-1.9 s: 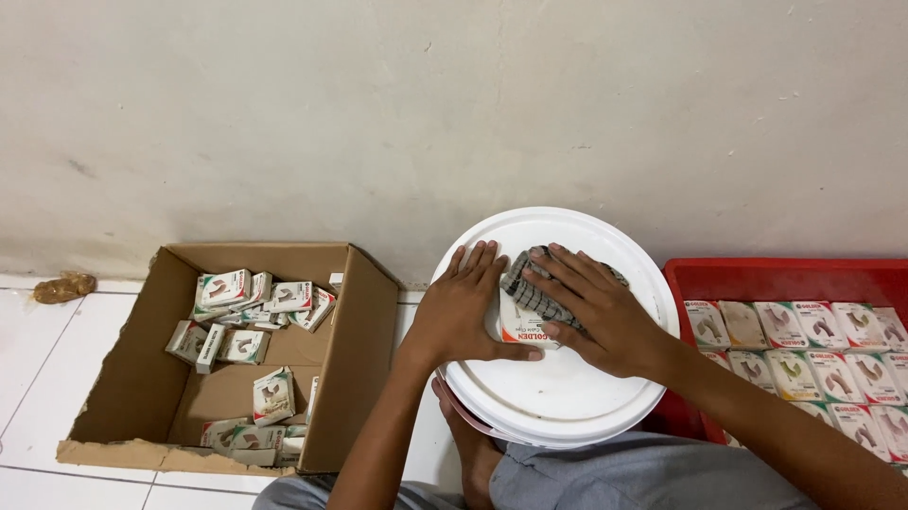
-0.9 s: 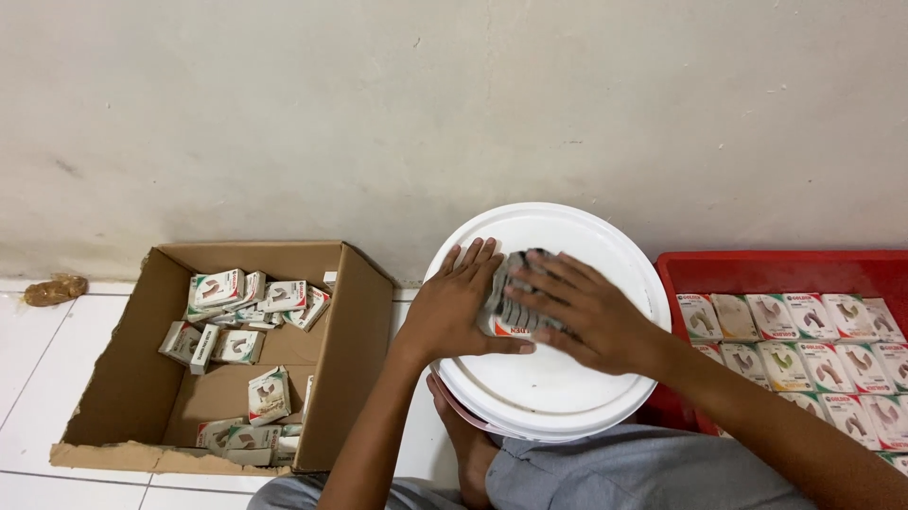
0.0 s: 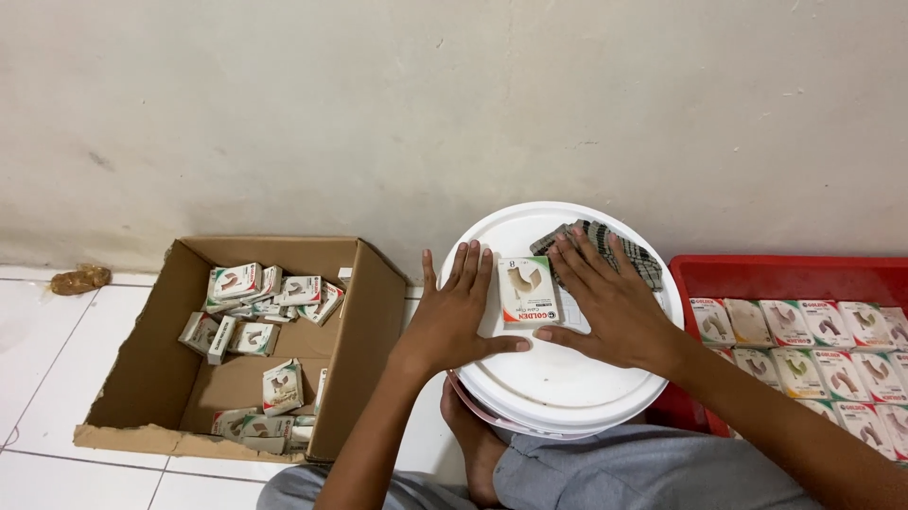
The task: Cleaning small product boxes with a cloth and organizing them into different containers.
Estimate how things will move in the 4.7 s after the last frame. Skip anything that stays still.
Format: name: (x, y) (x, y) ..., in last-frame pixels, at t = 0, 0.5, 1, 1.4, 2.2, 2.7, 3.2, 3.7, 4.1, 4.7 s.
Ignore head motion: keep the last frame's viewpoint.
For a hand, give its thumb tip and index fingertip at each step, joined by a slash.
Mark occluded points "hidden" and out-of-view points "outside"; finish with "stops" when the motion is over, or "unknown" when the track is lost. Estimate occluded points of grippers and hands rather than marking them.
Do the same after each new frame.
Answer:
small white Golden cable clips box: (528, 292) (532, 277) (771, 263) (872, 298) (770, 360) (741, 366) (736, 364) hidden hidden hidden
left hand: (530, 347)/(491, 257) (537, 322)/(498, 244) (741, 310)/(734, 212) (826, 333)/(828, 247) (753, 387)/(737, 330) (732, 400)/(715, 340) (726, 369)/(720, 329) (794, 374)/(819, 299) (711, 371)/(747, 257) (254, 395)/(158, 313)
right hand: (535, 333)/(548, 255) (538, 322)/(556, 235) (771, 327)/(832, 225) (881, 352)/outside (778, 395)/(796, 340) (747, 398)/(756, 347) (735, 394)/(747, 344) (810, 372)/(874, 299) (709, 386)/(764, 268) (251, 387)/(204, 316)

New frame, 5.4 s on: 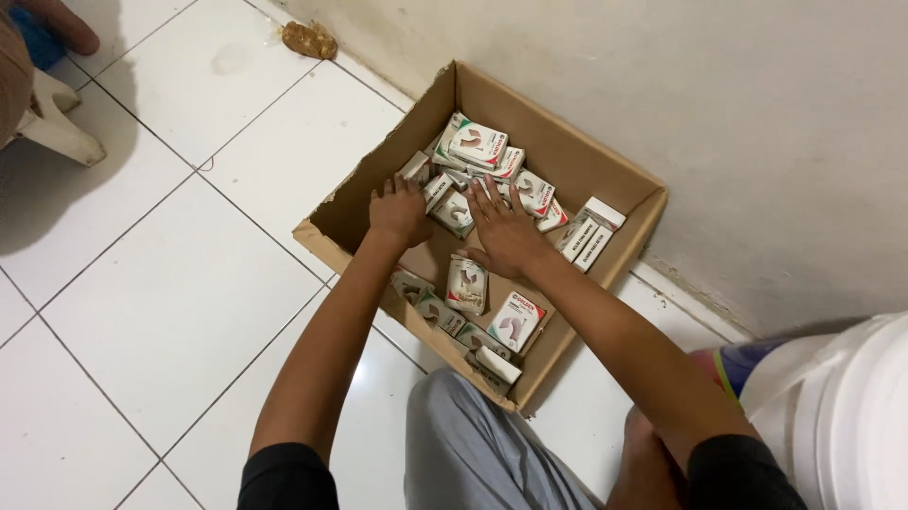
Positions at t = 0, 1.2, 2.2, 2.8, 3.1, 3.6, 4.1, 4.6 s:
small white Golden cable clips box: (436, 191) (434, 205) (441, 205) (581, 172) (854, 277) outside outside outside
left hand: (428, 223)/(409, 181) (426, 244)/(407, 203) (445, 235)/(414, 191) (580, 232)/(559, 141) (876, 380)/(867, 240) outside outside outside
right hand: (460, 254)/(468, 195) (437, 230)/(456, 184) (444, 222)/(458, 182) (593, 226)/(624, 153) (907, 377)/outside outside outside outside

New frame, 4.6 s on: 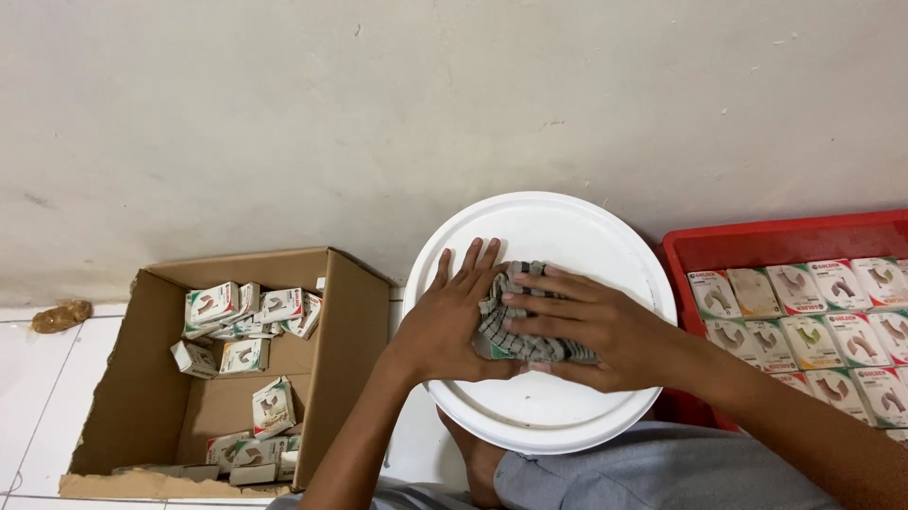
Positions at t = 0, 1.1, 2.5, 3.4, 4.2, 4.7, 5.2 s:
gray striped cloth: (532, 313) (534, 309) (528, 307) (525, 316) (531, 289) (531, 289) (530, 300)
right hand: (534, 366)/(503, 329) (526, 336)/(500, 302) (526, 353)/(498, 317) (525, 359)/(496, 321) (533, 325)/(508, 283) (532, 325)/(510, 287) (532, 333)/(505, 301)

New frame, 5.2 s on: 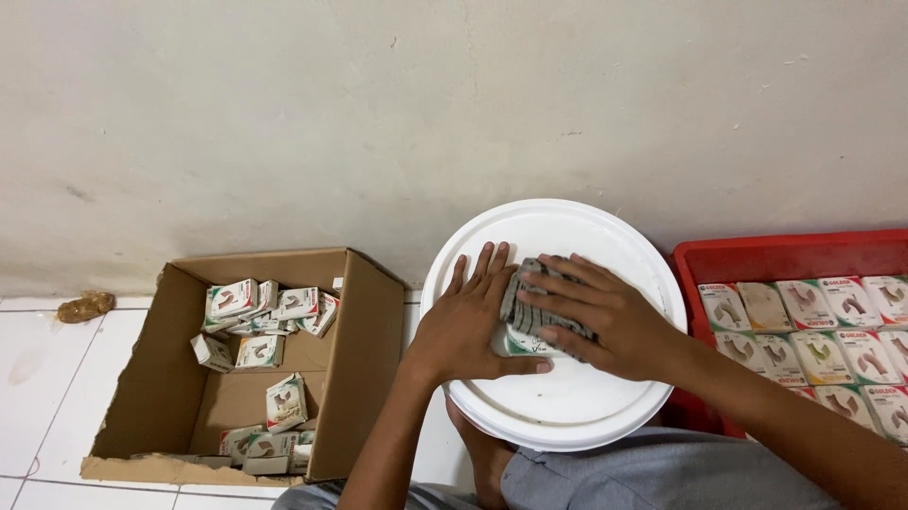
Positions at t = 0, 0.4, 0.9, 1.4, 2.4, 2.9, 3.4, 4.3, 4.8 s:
gray striped cloth: (545, 300) (546, 326) (573, 265) (595, 263) (595, 263) (595, 263) (595, 263) (603, 229) (553, 279)
small white Golden cable clips box: (533, 322) (532, 319) (530, 316) (523, 311) (521, 308) (523, 334) (520, 308) (540, 302) (541, 305)
left hand: (546, 375)/(520, 269) (528, 374)/(515, 265) (542, 372)/(510, 268) (521, 386)/(501, 252) (499, 290)/(505, 282) (512, 338)/(499, 338) (516, 353)/(488, 284) (549, 359)/(527, 263) (551, 356)/(524, 259)
right hand: (546, 331)/(520, 300) (542, 366)/(513, 343) (564, 288)/(555, 249) (546, 348)/(535, 260) (550, 349)/(527, 277) (540, 342)/(535, 328) (544, 351)/(539, 278) (612, 235)/(603, 225) (553, 306)/(536, 265)

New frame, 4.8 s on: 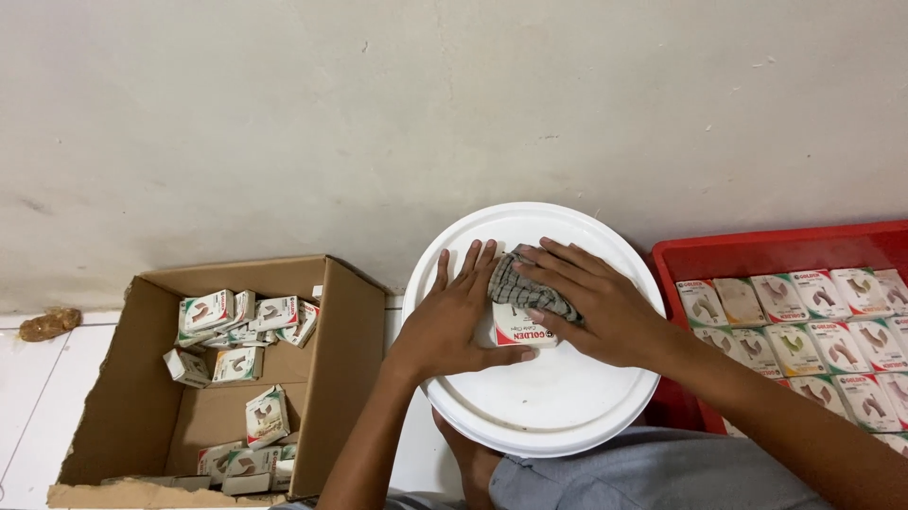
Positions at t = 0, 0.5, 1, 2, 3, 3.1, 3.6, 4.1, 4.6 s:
gray striped cloth: (533, 286) (533, 286) (533, 294) (531, 300) (532, 317) (533, 326) (531, 292) (527, 298) (531, 328)
left hand: (534, 364)/(504, 265) (535, 367)/(505, 260) (535, 369)/(504, 264) (533, 371)/(494, 264) (507, 362)/(492, 251) (498, 367)/(497, 259) (536, 367)/(499, 268) (530, 368)/(500, 271) (505, 364)/(493, 269)
right hand: (534, 313)/(517, 271) (531, 314)/(513, 277) (529, 326)/(509, 285) (524, 338)/(500, 295) (524, 360)/(491, 324) (528, 381)/(490, 347) (525, 328)/(501, 283) (521, 332)/(500, 291) (521, 371)/(489, 338)

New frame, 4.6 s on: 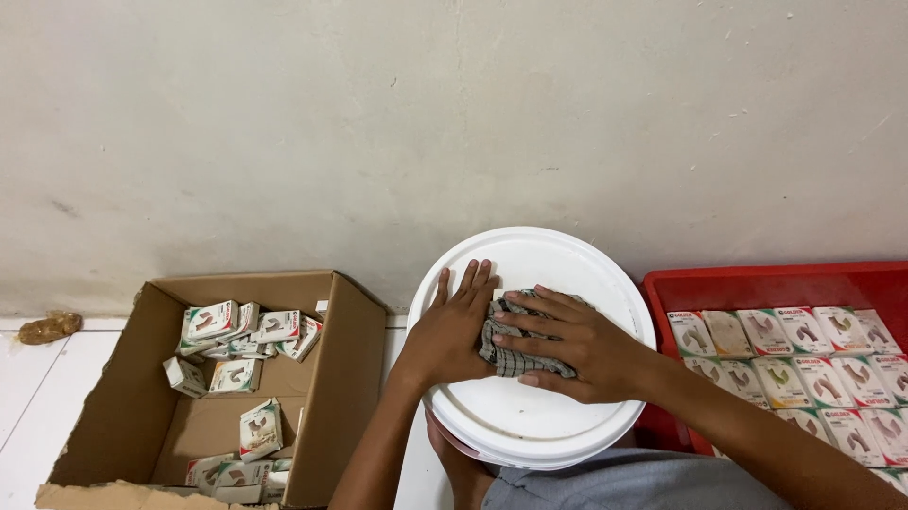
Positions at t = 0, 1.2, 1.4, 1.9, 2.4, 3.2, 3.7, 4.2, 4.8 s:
gray striped cloth: (532, 334) (532, 301) (529, 327) (532, 299) (527, 321) (569, 284) stops
small white Golden cable clips box: hidden (521, 327) (521, 327) (521, 327) (514, 324) (508, 339) (524, 325) (813, 283) (821, 352)
left hand: (505, 374)/(496, 284) (530, 376)/(501, 285) (521, 377)/(499, 284) (532, 376)/(501, 283) (527, 373)/(506, 281) (515, 403)/(471, 302) (529, 379)/(482, 283) (783, 340)/(767, 222) (812, 390)/(785, 314)
right hand: (521, 376)/(492, 344) (525, 330)/(509, 290) (519, 363)/(494, 329) (525, 323)/(510, 283) (525, 349)/(499, 320) (523, 366)/(523, 300) (537, 378)/(546, 277) (813, 349)/(884, 241) (821, 390)/(850, 338)

